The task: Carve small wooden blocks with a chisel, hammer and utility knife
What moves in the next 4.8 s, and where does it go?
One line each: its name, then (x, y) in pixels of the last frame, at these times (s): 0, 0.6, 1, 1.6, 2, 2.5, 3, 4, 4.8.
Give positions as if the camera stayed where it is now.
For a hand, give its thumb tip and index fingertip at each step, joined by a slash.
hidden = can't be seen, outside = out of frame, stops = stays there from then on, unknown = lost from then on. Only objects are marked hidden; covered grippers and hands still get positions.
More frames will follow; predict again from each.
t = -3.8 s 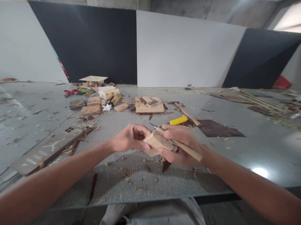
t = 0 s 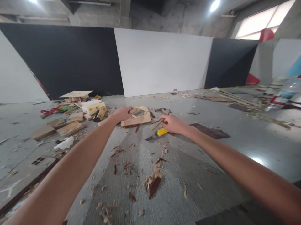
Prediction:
small wooden block with dark edge: (133, 112) (126, 146) (132, 147) (136, 139) (136, 141) (128, 139) stops
yellow utility knife: (160, 133) (162, 135) (156, 125) (147, 138) (150, 140) (150, 141) (144, 142) (149, 140) (142, 145)
wooden-handled chisel: (158, 124) (151, 124) stops
left hand: (134, 113)/(134, 109) (119, 138)/(129, 141) (129, 150)/(139, 132) (138, 138)/(143, 123) (138, 140)/(140, 138) (124, 138)/(132, 135) (131, 135)/(136, 135) (131, 134)/(135, 137) (129, 134)/(133, 135)
right hand: (161, 125)/(158, 121) (168, 134)/(162, 134) (158, 122)/(157, 124) (141, 139)/(149, 133) (143, 140)/(151, 136) (153, 143)/(151, 138) (153, 141)/(153, 140) (155, 139)/(154, 137) (149, 143)/(150, 141)

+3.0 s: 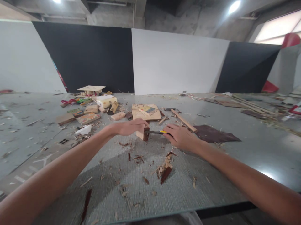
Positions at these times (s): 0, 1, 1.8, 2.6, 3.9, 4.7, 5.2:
yellow utility knife: (161, 133) (164, 131) (157, 136) (162, 132) (153, 136) (159, 131) (156, 133)
right hand: (165, 136)/(164, 135) (167, 134)/(165, 133) (161, 137)/(161, 137) (164, 135)/(164, 134) (159, 139)/(158, 136) (162, 136)/(161, 134) (160, 136)/(159, 135)

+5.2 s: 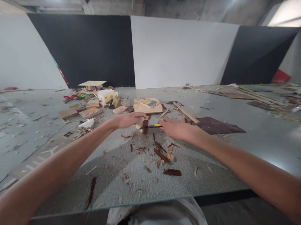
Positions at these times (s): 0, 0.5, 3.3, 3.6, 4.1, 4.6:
small wooden block with dark edge: (143, 126) (143, 126) (137, 123) stops
left hand: (146, 120)/(148, 123) (146, 119)/(148, 121) (140, 116)/(138, 120) stops
right hand: (161, 128)/(160, 127) (161, 131)/(159, 129) (159, 131)/(159, 129) (159, 134)/(160, 134) (161, 128)/(161, 125) (159, 129)/(160, 126)

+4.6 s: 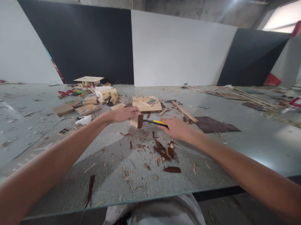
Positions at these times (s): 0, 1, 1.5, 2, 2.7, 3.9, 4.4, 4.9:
small wooden block with dark edge: (137, 121) (125, 100) (114, 84) (121, 130) (138, 121) (139, 125) stops
yellow utility knife: (159, 123) (168, 112) (178, 105) (172, 103) (160, 99) (163, 128) (164, 124) (159, 125)
left hand: (141, 114)/(138, 118) (121, 89)/(125, 95) (108, 69)/(120, 83) (128, 116)/(130, 124) (140, 114)/(142, 116) (140, 115)/(141, 119) (139, 115)/(142, 118) (137, 114)/(140, 119)
right hand: (159, 126)/(160, 124) (166, 116)/(169, 116) (175, 111)/(181, 108) unknown

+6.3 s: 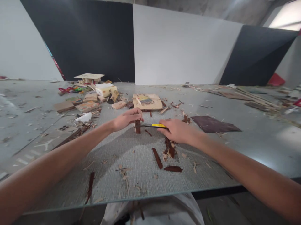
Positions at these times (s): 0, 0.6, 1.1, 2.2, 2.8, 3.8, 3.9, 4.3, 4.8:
small wooden block with dark edge: (138, 126) (137, 125) (135, 124) hidden (134, 122) (133, 124) (134, 125) (134, 122) (131, 120)
yellow utility knife: (158, 126) (154, 126) (149, 129) (157, 123) (152, 125) (160, 119) (160, 119) (160, 117) (162, 120)
right hand: (158, 130)/(160, 129) (155, 130)/(159, 131) (152, 133)/(158, 133) (159, 127)/(161, 125) (156, 129)/(159, 127) (163, 113)/(175, 121) (163, 113)/(174, 121) (164, 112)/(173, 122) (161, 122)/(164, 123)

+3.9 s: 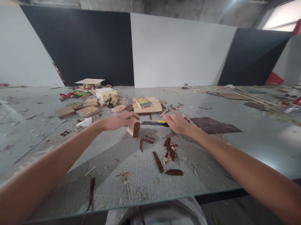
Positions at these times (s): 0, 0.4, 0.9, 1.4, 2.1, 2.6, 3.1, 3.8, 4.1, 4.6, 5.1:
yellow utility knife: (160, 122) (160, 120) (162, 123) (157, 129) (156, 126) (154, 126) (156, 130) (153, 128) (153, 133) (155, 128) (153, 129)
left hand: (136, 121)/(140, 122) (134, 128)/(138, 112) (134, 120)/(135, 117) (137, 120)/(137, 124) (138, 114)/(134, 118) stops
right hand: (163, 116)/(174, 124) (164, 115)/(173, 125) (161, 125)/(164, 126) (158, 131)/(159, 131) (157, 128)/(161, 131) (156, 128)/(161, 133) (157, 132)/(165, 137) (154, 132)/(161, 133) (154, 134)/(161, 137) (157, 131)/(160, 131) (156, 133)/(160, 132)

